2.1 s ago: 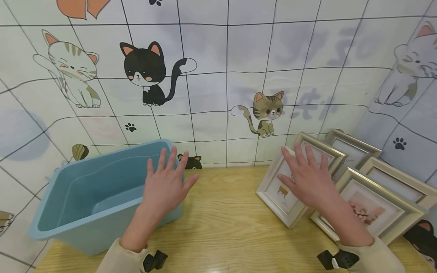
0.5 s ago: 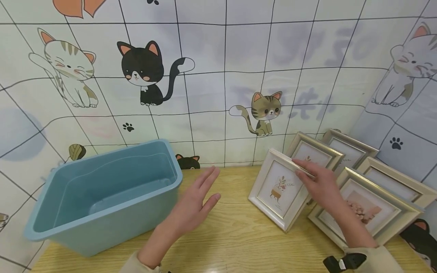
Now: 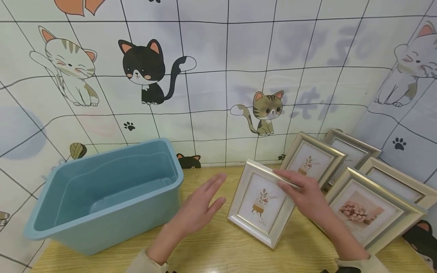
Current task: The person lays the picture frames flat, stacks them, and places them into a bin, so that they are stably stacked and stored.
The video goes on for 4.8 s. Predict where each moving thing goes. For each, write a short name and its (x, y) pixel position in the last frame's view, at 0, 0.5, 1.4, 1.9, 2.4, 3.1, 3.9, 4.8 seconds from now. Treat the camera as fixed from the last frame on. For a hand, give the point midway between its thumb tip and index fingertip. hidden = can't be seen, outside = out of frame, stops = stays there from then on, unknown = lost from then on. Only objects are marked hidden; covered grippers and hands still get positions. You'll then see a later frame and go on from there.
white picture frame with plant print: (263, 203) (252, 211) (248, 216) (246, 216) (246, 207) (236, 224) (236, 232) (234, 232)
left hand: (229, 188) (231, 188) (231, 194) (228, 197) (217, 199) (213, 201) (217, 206) (218, 207)
right hand: (279, 178) (272, 183) (274, 186) (272, 185) (279, 184) (274, 218) (273, 236) (270, 240)

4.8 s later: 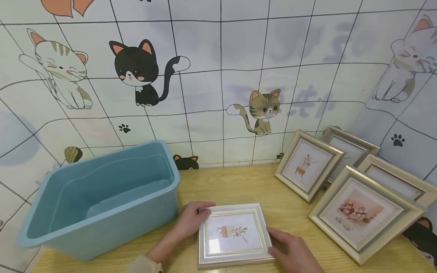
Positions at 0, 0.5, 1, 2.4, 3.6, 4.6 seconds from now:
white picture frame with plant print: (233, 234) (231, 234) (231, 236) (202, 257) stops
gold picture frame with pink flower photo: (359, 212) (359, 212) (359, 212) (359, 212) (360, 212) (347, 213)
left hand: (216, 208) (215, 208) (215, 209) (215, 211) (215, 211) (212, 199)
right hand: (269, 241) (269, 242) (269, 244) (319, 204) (385, 186) (373, 184)

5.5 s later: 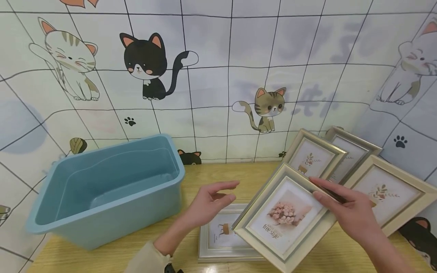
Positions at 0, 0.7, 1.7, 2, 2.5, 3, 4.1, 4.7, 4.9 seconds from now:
gold picture frame with pink flower photo: (285, 217) (264, 227) (270, 234) (270, 230) (263, 218) (249, 216) (235, 226) stops
left hand: (239, 191) (251, 195) (255, 210) (250, 215) (236, 206) (221, 198) (214, 199) stops
right hand: (317, 187) (292, 196) (301, 202) (303, 200) (300, 196) (285, 203) (272, 226) (271, 229) (271, 229)

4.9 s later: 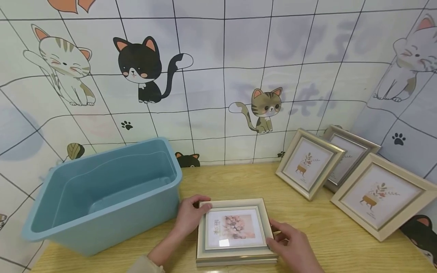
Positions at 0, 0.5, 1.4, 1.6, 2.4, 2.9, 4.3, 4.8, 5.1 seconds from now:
gold picture frame with grey inner border and plant print: (307, 163) (307, 163) (307, 163) (307, 163) (307, 163) (307, 163) (299, 168) (271, 202) (258, 218)
left hand: (213, 202) (214, 203) (214, 203) (214, 203) (214, 203) (214, 203) (219, 188) (240, 187) (243, 186)
right hand: (271, 231) (270, 234) (279, 218) (298, 193) (343, 147) (332, 139) (334, 148) (305, 172) (290, 185)

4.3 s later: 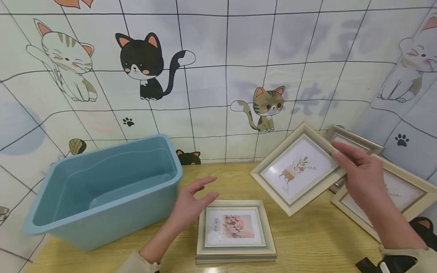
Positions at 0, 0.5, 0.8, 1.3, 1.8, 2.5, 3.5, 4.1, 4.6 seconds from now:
gold picture frame with grey inner border and plant print: (300, 168) (271, 201) (258, 217) (251, 225) (259, 224) (257, 211) (238, 218) (235, 221) (234, 222)
left hand: (220, 186) (240, 186) (243, 185) (244, 192) (246, 201) (235, 198) (220, 194) (219, 196) (219, 198)
right hand: (335, 148) (306, 172) (291, 185) (287, 193) (295, 195) (301, 191) (277, 218) (273, 224) (272, 228)

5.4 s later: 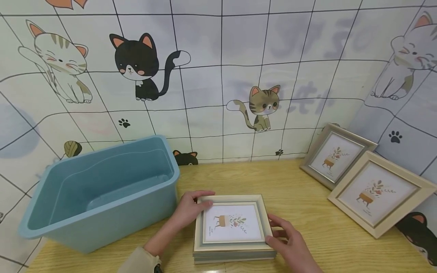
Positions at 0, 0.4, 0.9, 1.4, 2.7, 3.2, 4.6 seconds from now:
beige wooden picture frame with plant print: (376, 192) (376, 192) (376, 192) (376, 192) (376, 192) (375, 194) (285, 209)
left hand: (216, 198) (216, 198) (216, 198) (216, 198) (216, 199) (217, 198) (237, 184)
right hand: (270, 226) (270, 225) (290, 211) (353, 157) (398, 160) (400, 166) (318, 169)

